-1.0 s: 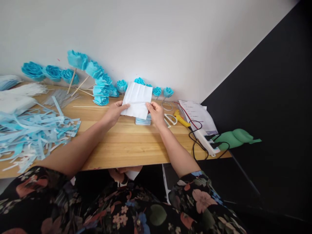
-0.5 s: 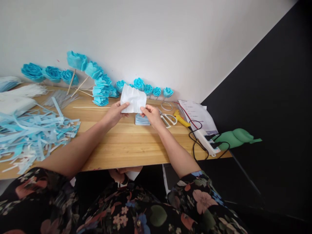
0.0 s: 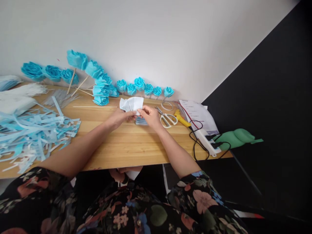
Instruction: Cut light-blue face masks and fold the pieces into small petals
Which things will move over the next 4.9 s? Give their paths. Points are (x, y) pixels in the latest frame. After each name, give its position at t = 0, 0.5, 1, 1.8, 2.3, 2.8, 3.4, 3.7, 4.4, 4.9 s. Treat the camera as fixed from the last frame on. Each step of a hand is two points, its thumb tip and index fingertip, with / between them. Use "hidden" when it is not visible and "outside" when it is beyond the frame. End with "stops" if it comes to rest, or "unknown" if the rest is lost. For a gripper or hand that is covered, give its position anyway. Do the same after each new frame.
light-blue and white face mask piece: (132, 105) (136, 100) (138, 102) (134, 107) (133, 117) (133, 118) (134, 119) (134, 120) (133, 110) (138, 103)
left hand: (137, 112)/(136, 112) (130, 105)/(127, 107) (128, 103)/(125, 105) (128, 99)/(129, 94) (130, 101)/(130, 106) (130, 102)/(131, 107) (130, 102)/(129, 104) (127, 102)/(125, 104) (122, 93)/(127, 100) (130, 103)/(130, 101)
right hand: (138, 110)/(140, 114) (145, 104)/(145, 107) (147, 103)/(149, 97) (146, 102)/(145, 102) (145, 103)/(146, 111) (144, 104)/(143, 110) (143, 106)/(143, 111) (143, 105)/(144, 111) (139, 109)/(141, 113) (147, 102)/(146, 106)

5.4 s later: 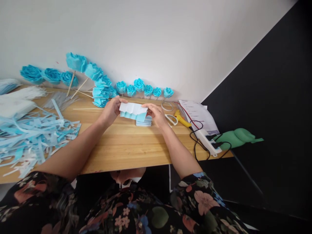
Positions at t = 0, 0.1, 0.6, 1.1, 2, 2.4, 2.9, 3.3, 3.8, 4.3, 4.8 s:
light-blue and white face mask piece: (134, 110) (134, 111) (132, 111) (133, 127) (135, 123) (136, 121) (141, 111) (140, 109) (139, 111) (139, 110) (137, 108)
left hand: (123, 100)/(126, 103) (126, 101)/(125, 102) (126, 102)/(123, 95) (139, 113)/(140, 103) (139, 116)/(138, 118) (139, 115)/(137, 118) (133, 108)/(130, 111) (132, 106)/(131, 110) (134, 109)/(133, 107) (132, 107)/(128, 112) (129, 101)/(124, 110)
right hand: (148, 106)/(143, 108) (147, 106)/(142, 107) (141, 109)/(141, 103) (134, 118)/(132, 107) (137, 113)/(136, 106) (139, 110)/(141, 113) (151, 102)/(150, 104) (150, 103)/(148, 106) stops

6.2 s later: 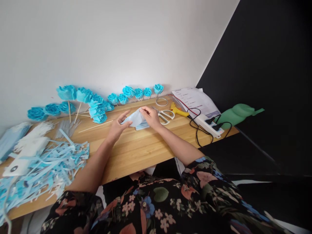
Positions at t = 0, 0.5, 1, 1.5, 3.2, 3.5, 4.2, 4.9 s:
left hand: (133, 121)/(131, 112) (131, 119)/(131, 121) (131, 119)/(130, 122) (132, 119)/(131, 121) (128, 118)/(126, 120) (131, 119)/(129, 113) (133, 120)/(131, 125) (129, 118)/(129, 116)
right hand: (140, 110)/(139, 112) (138, 112)/(135, 113) (136, 113)/(139, 117) (135, 115)/(137, 118) (143, 107)/(143, 112) (141, 109)/(141, 113) (139, 111)/(137, 113) (143, 107)/(142, 111)

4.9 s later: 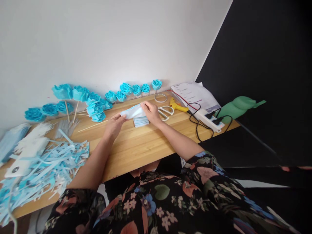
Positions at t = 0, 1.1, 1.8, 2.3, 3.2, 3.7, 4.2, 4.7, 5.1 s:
light-blue and white face mask piece: (133, 112) (133, 119) (133, 114) (133, 113) (134, 112) (132, 113) (133, 113) (133, 116) (133, 122)
left hand: (127, 115)/(127, 114) (133, 120)/(130, 110) unknown
right hand: (141, 103)/(140, 108) (136, 110)/(134, 112) (139, 106)/(137, 108) (140, 105)/(139, 106) (140, 104)/(140, 105) (139, 105)/(144, 111) (139, 106)/(143, 111) (138, 107)/(142, 114) (133, 114)/(132, 116)

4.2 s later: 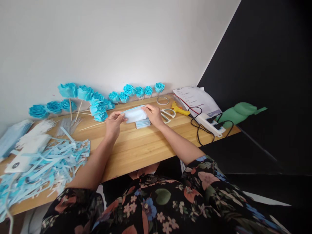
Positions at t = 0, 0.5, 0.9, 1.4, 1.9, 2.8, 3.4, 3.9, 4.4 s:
light-blue and white face mask piece: (135, 114) (135, 117) (135, 123) (131, 120) (132, 114) (132, 115) (132, 113) (134, 118) (128, 114)
left hand: (125, 114)/(122, 114) (130, 117)/(128, 110) (137, 123)/(135, 121) (134, 118)/(132, 119) (130, 116)/(128, 115) (122, 113)/(123, 115) (125, 116)/(124, 109) (132, 121)/(133, 119) (129, 115)/(131, 114)
right hand: (142, 107)/(145, 113) (141, 108)/(144, 115) (136, 115)/(135, 117) (136, 115)/(134, 115) (141, 109)/(142, 113) (142, 109)/(140, 111) (141, 110)/(141, 110) (135, 117)/(133, 118) (132, 122)/(131, 117)

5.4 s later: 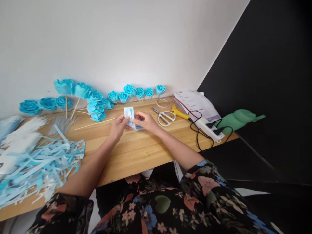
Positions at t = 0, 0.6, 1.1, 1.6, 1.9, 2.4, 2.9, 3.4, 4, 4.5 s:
light-blue and white face mask piece: (130, 117) (135, 123) (127, 116) (124, 116) (122, 115) (126, 120) (125, 125) (131, 132) (126, 128) (121, 125)
left hand: (132, 117)/(131, 120) (141, 126)/(138, 125) (132, 118)/(132, 118) (128, 116)/(127, 117) (126, 115)/(126, 115) (129, 115)/(131, 117) (122, 112)/(121, 115) (132, 119)/(129, 120) (124, 114)/(122, 116) (117, 111)/(115, 114)
right hand: (132, 121)/(134, 119) (138, 112)/(139, 114) (138, 112)/(136, 119) (131, 122)/(135, 125) (132, 121)/(133, 123) (130, 125)/(139, 129) (127, 129)/(139, 130) (131, 122)/(136, 127) (130, 127)/(135, 131) (129, 132)/(131, 136)

